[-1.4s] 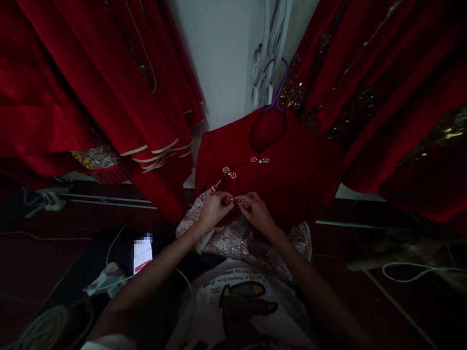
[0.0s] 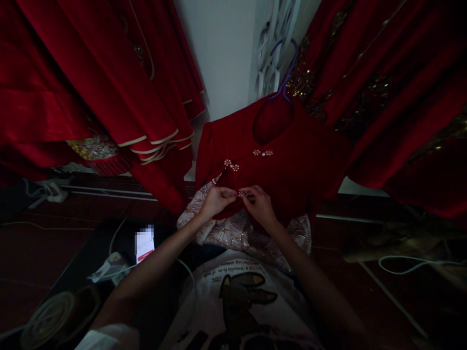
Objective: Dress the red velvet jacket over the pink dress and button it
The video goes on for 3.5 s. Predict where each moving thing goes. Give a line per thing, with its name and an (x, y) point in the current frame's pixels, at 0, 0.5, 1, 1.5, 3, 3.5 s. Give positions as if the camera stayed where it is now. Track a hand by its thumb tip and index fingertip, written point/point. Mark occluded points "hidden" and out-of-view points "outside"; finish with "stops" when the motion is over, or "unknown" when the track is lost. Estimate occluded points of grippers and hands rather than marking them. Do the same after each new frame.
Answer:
left hand: (237, 198)/(238, 195) (233, 195)/(235, 190) (237, 198)/(236, 195) (237, 199)/(236, 198) (242, 162)/(246, 171) (266, 156)/(265, 152)
right hand: (244, 195)/(240, 192) (247, 193)/(245, 190) (252, 199)/(259, 185) (242, 202)/(244, 193) (259, 208)/(256, 204) (275, 220)/(270, 215)

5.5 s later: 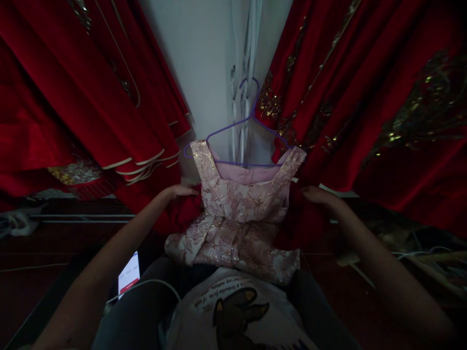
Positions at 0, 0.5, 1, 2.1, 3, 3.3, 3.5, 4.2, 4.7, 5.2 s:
red velvet jacket: (301, 219) (294, 226) stops
pink brocade dress: (239, 216) (242, 218) (241, 217) (240, 230) (236, 231) (237, 229) (238, 228) (238, 216) stops
purple hanger: (252, 119) (252, 119) (252, 119) (249, 121) (242, 120) (243, 121) (249, 120) stops
right hand: (292, 191)/(300, 201) (303, 154)/(301, 146) (302, 152)/(302, 149) (303, 170)/(297, 167) (311, 174)/(305, 172) (310, 162)/(305, 159) (302, 150)/(299, 149) (294, 143)/(291, 138) (293, 144)/(290, 140) (308, 141)/(298, 145)

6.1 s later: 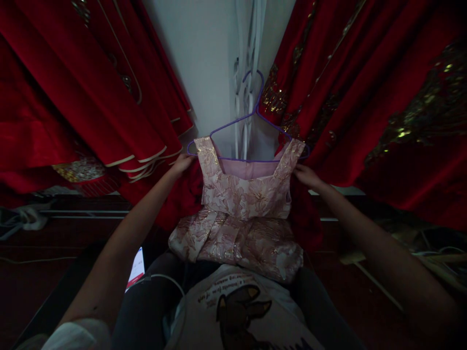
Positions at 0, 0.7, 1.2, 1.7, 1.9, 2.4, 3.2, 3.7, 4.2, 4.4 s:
red velvet jacket: (303, 209) (249, 149) (251, 141) (253, 149) (254, 151) (250, 150) (250, 149) (251, 138) (256, 146) (260, 157)
left hand: (199, 156)/(201, 159) (199, 115)/(197, 120) (201, 121)/(200, 125) (196, 128)/(195, 133) (198, 129)/(197, 135) (203, 129)/(201, 137) (204, 132)/(201, 133) (193, 127)/(190, 122) (225, 165)/(227, 163) (245, 175)/(248, 173)
right hand: (290, 171)/(284, 171) (300, 164)/(299, 154) (318, 136)/(315, 129) (317, 143)/(308, 139) (314, 145)/(304, 146) (306, 137)/(304, 134) (303, 148)/(314, 142) (313, 136)/(317, 126) (272, 171)/(276, 174) (251, 181)/(256, 184)

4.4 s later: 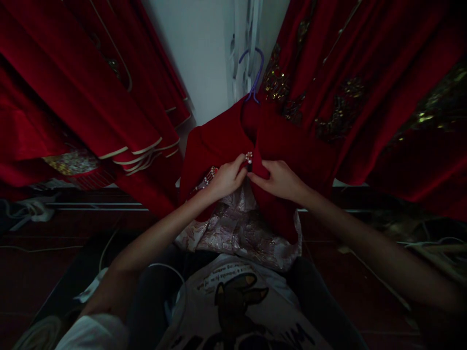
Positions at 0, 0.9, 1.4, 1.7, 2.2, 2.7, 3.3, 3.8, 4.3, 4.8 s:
red velvet jacket: (255, 146) (254, 152) (253, 154) (253, 155) (253, 155) (253, 155) (253, 154) (253, 152) (250, 165) (250, 165)
left hand: (243, 166)/(245, 164) (242, 161)/(241, 152) (242, 162)/(243, 158) (246, 163)/(244, 160) (248, 162)/(247, 161) (249, 164)/(249, 164) (250, 160)/(252, 158) (252, 170)/(255, 160) (216, 173)/(212, 169) (217, 169)/(217, 168)
right hand: (249, 172)/(253, 175) (252, 168)/(258, 157) (252, 159)/(253, 155) (254, 158)/(251, 154) (253, 159)/(253, 148) (253, 163)/(254, 150) (253, 171)/(257, 145) (276, 181)/(267, 168) (232, 181)/(230, 178) (223, 171)/(222, 166)

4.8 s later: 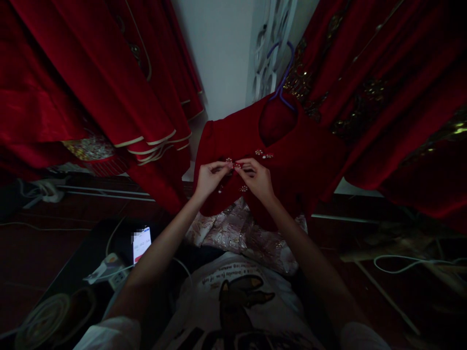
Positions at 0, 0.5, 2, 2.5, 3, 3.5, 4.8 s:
left hand: (232, 166)/(232, 165) (233, 170)/(233, 166) (227, 193)/(230, 194) (231, 197)/(232, 195) (225, 192)/(227, 188) (226, 196)/(226, 193) (231, 171)/(234, 167)
right hand: (238, 169)/(237, 163) (238, 165)/(236, 163) (234, 197)/(234, 196) (237, 195)/(234, 193) (239, 193)/(235, 192) (240, 199)/(240, 195) (248, 210)/(248, 208)

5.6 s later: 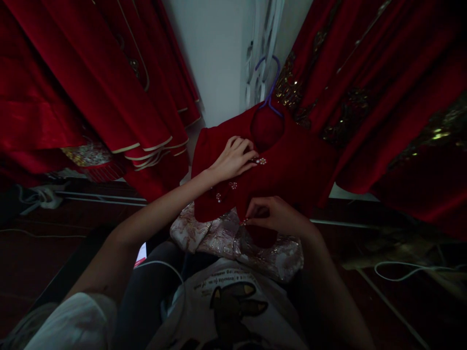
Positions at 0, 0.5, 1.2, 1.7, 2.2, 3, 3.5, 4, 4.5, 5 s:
red velvet jacket: (261, 175) (264, 175) (260, 136) (222, 170) (193, 196) hidden hidden hidden hidden hidden
pink brocade dress: (233, 240) (233, 240) (233, 240) (233, 240) (248, 215) (243, 214) (245, 229) (245, 226) (244, 225) (245, 222)
purple hanger: (269, 100) (269, 100) (269, 100) (269, 100) (269, 100) (269, 100) (265, 104) (262, 106) (261, 106) (265, 104)
left hand: (255, 164)/(257, 159) (259, 164)/(261, 166) (194, 136)/(196, 127) unknown
right hand: (248, 223)/(249, 221) (265, 207)/(262, 202) (293, 159)/(318, 145) unknown

